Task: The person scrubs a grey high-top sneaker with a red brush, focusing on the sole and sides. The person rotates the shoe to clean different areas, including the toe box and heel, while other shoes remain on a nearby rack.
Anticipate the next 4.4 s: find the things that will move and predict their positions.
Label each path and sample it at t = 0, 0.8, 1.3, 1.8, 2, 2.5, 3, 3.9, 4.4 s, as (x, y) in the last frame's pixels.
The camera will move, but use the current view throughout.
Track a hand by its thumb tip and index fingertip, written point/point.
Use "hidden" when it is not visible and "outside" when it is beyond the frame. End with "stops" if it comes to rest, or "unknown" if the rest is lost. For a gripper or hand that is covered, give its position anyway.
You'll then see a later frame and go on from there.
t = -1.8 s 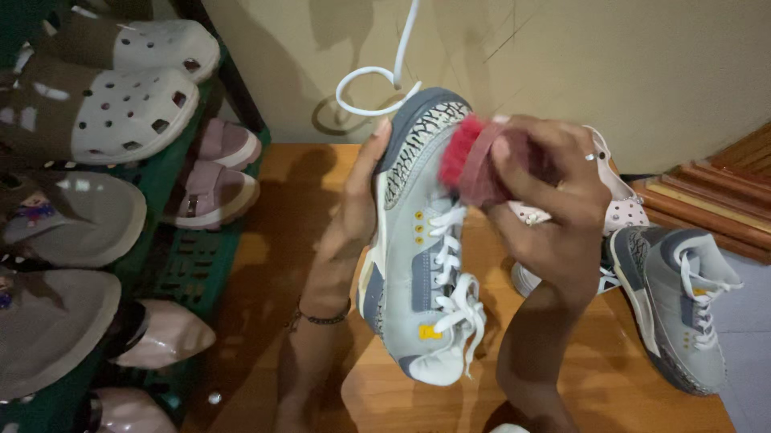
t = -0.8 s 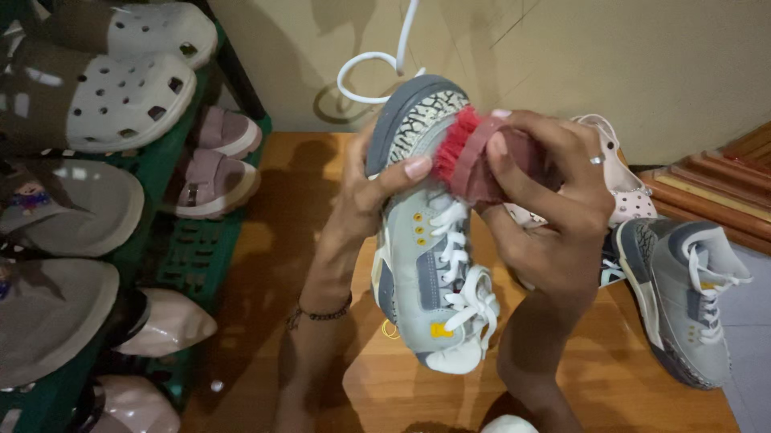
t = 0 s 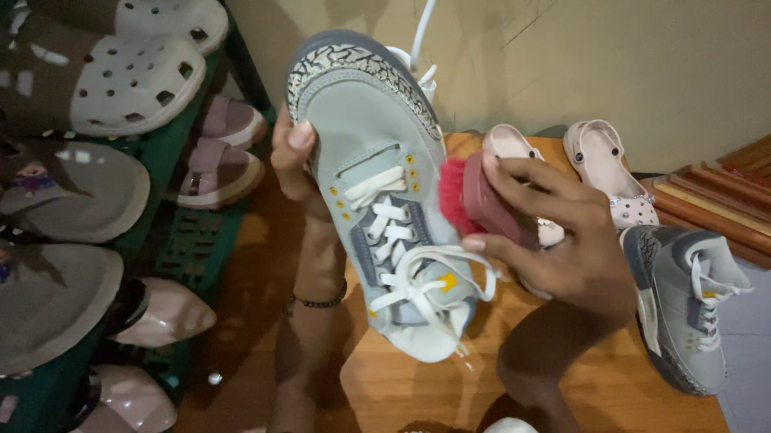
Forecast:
grey high-top sneaker: (379, 202) (419, 177) (351, 138) (397, 149) (419, 158) (378, 144) (397, 145) (381, 151) (419, 157)
red scrub brush: (482, 198) (521, 131) (470, 172) (467, 156) (478, 141) (484, 180) (475, 163) (480, 186) (474, 136)
left hand: (300, 128)/(331, 82) (349, 124)/(339, 77) (257, 95)/(285, 60) (366, 125)/(367, 104) (416, 126)/(389, 82) (335, 114)/(323, 85) (372, 125)/(338, 89) (311, 105)/(329, 86) (368, 114)/(374, 84)
right hand: (474, 251)/(488, 165) (472, 173)/(539, 61) (464, 194)/(476, 109) (456, 201)/(477, 130) (461, 181)/(492, 115) (486, 228)/(485, 148) (466, 214)/(497, 127) (477, 231)/(486, 141) (441, 183)/(507, 104)

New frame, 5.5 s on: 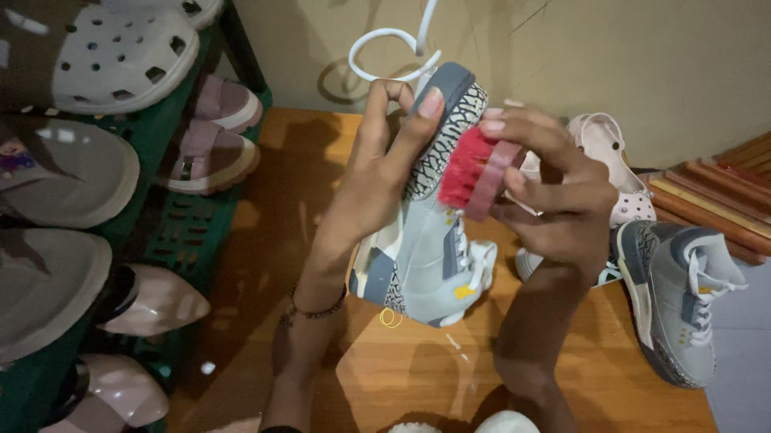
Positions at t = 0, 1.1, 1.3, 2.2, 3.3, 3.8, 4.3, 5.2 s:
grey high-top sneaker: (428, 210) (356, 122) (356, 120) (347, 122) (334, 129) (320, 120) (345, 119) (318, 102)
red scrub brush: (482, 172) (500, 139) (463, 146) (464, 145) (465, 160) (515, 135) (507, 142) (492, 139)
left hand: (431, 103)/(418, 117) (346, 132)/(244, 119) (348, 154)/(246, 144) (314, 158)/(241, 124) (263, 198)/(203, 141) (225, 200)/(178, 135) (199, 167)/(212, 85) (180, 166)/(151, 115)
right hand: (478, 219)/(498, 186) (507, 182)/(504, 118) (457, 182)/(459, 132) (469, 186)/(463, 131) (466, 207)/(459, 151) (508, 173)/(514, 111) (504, 189)/(512, 140) (487, 187)/(489, 128)

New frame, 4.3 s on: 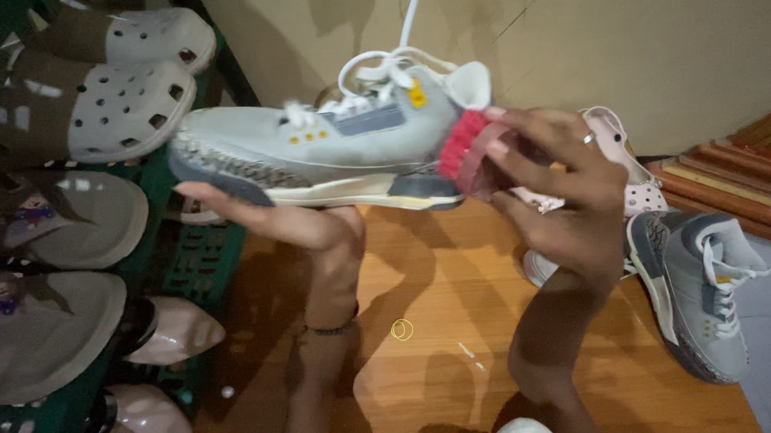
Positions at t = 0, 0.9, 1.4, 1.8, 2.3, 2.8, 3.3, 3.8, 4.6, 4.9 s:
grey high-top sneaker: (331, 144) (305, 131) (364, 141) (374, 149) (373, 148) (350, 142) (343, 141) (346, 140) (299, 156) (316, 159)
red scrub brush: (482, 154) (470, 152) (418, 175) (444, 175) (447, 180) (452, 173) (396, 182) (455, 168) (435, 170) (400, 189)
left hand: (196, 205)/(207, 126) (178, 205)/(153, 159) (285, 178)/(243, 151) (285, 170)/(280, 143) (284, 171)/(285, 145) (316, 171)/(230, 165) (326, 171)/(206, 168) (317, 170)/(220, 171) (280, 192)/(164, 211) (292, 199)/(181, 213)
right hand: (486, 198)/(484, 152) (472, 197)/(463, 142) (416, 215)/(404, 176) (448, 207)/(430, 165) (455, 218)/(432, 178) (458, 216)/(437, 173) (400, 220)/(379, 191) (461, 210)/(444, 164) (438, 209)/(427, 163) (408, 231)/(395, 192)

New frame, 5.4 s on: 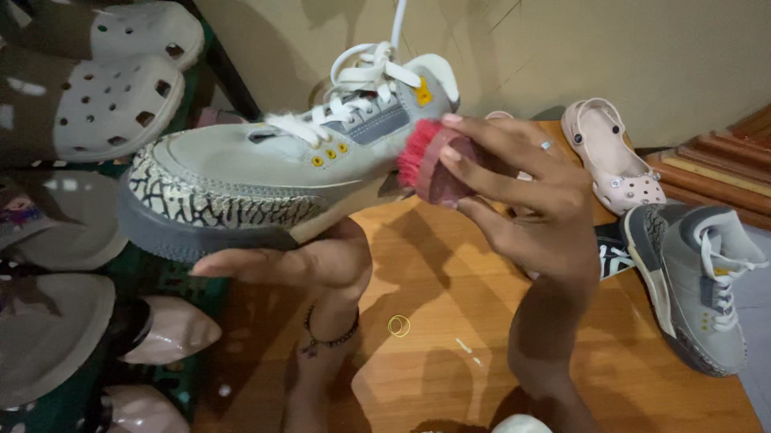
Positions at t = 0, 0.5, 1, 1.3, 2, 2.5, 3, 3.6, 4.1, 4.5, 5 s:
grey high-top sneaker: (301, 166) (334, 156) (327, 161) (290, 162) (466, 147) (350, 145) (380, 132) (279, 245) (222, 258) (208, 255) (193, 263)
red scrub brush: (440, 162) (439, 178) (411, 199) (473, 178) (529, 109) (479, 154) (515, 155) (367, 234) (291, 246) (269, 233) (238, 230)
glossy pink pointed shoe: (165, 328) (165, 328) (165, 328) (165, 328) (165, 328) (165, 328) (165, 328) (165, 328) (197, 320) stops
left hand: (297, 210)/(198, 201) (310, 231)/(227, 200) (322, 249)/(250, 193) (330, 261)/(265, 190) (519, 271)/(403, 215) (298, 133)/(295, 113) (330, 164)/(331, 145) (251, 282)/(264, 284) (152, 330)/(113, 349) (171, 332)/(137, 317) (171, 334)/(130, 341)
right hand: (462, 201)/(450, 159) (448, 214)/(438, 178) (438, 234)/(421, 197) (462, 167)/(465, 103) (540, 170)/(498, 60) (444, 193)/(464, 90) (495, 161)/(475, 135) (346, 240)/(343, 201) (265, 245)/(266, 226) (248, 244)/(255, 226) (218, 247)/(223, 206)

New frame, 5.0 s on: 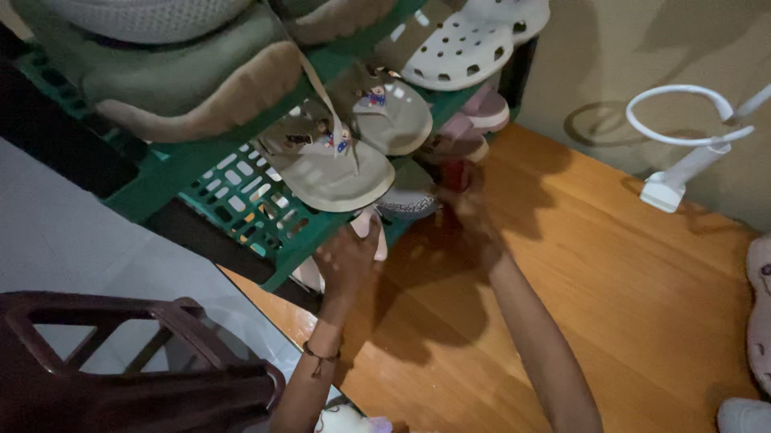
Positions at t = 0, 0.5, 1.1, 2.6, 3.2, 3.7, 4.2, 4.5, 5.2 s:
grey high-top sneaker: outside outside outside outside (750, 237) (718, 282) outside outside outside
red scrub brush: (454, 186) (522, 180) outside outside outside outside outside outside outside
glossy pink pointed shoe: (367, 231) (339, 236) stops
left hand: (374, 228)/(354, 215) (418, 251)/(387, 214) (671, 181)/(648, 153) outside (753, 153)/(753, 145) outside outside outside outside
right hand: (435, 190)/(454, 163) (513, 148)/(517, 139) outside outside outside outside outside outside outside

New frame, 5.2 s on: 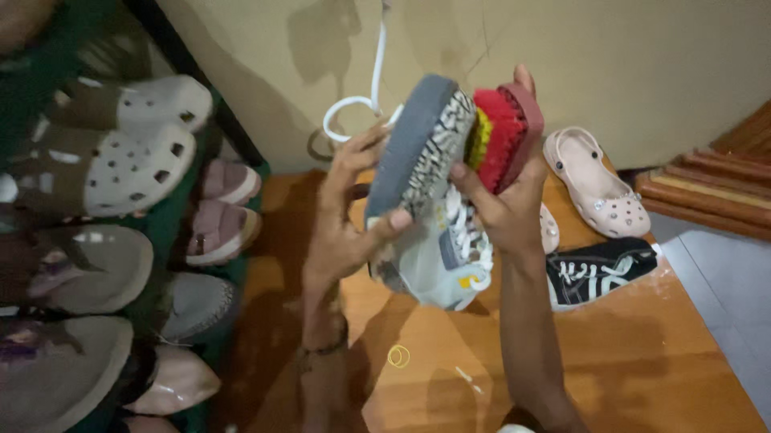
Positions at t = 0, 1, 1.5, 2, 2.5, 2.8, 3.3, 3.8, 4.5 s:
grey high-top sneaker: (431, 204) (371, 204) (378, 223) (367, 212) (378, 202) (385, 190) (360, 194) (394, 238) (408, 231)
red scrub brush: (504, 136) (418, 162) (447, 157) (429, 185) (436, 148) (464, 144) (412, 191) (436, 173) (438, 170)
left hand: (401, 218)/(386, 153) (369, 209)/(316, 110) (373, 231)/(338, 130) (370, 227)/(333, 122) (385, 215)/(342, 118) (421, 235)/(377, 138) (352, 206)/(299, 115) (348, 180)/(387, 164) (363, 173)/(395, 147)
right hand: (445, 164)/(515, 80) (419, 204)/(447, 129) (446, 192)/(490, 122) (429, 227)/(430, 161) (435, 193)/(472, 121) (460, 191)/(500, 127) (421, 237)/(427, 170) (448, 207)/(439, 156) (447, 208)/(452, 159)

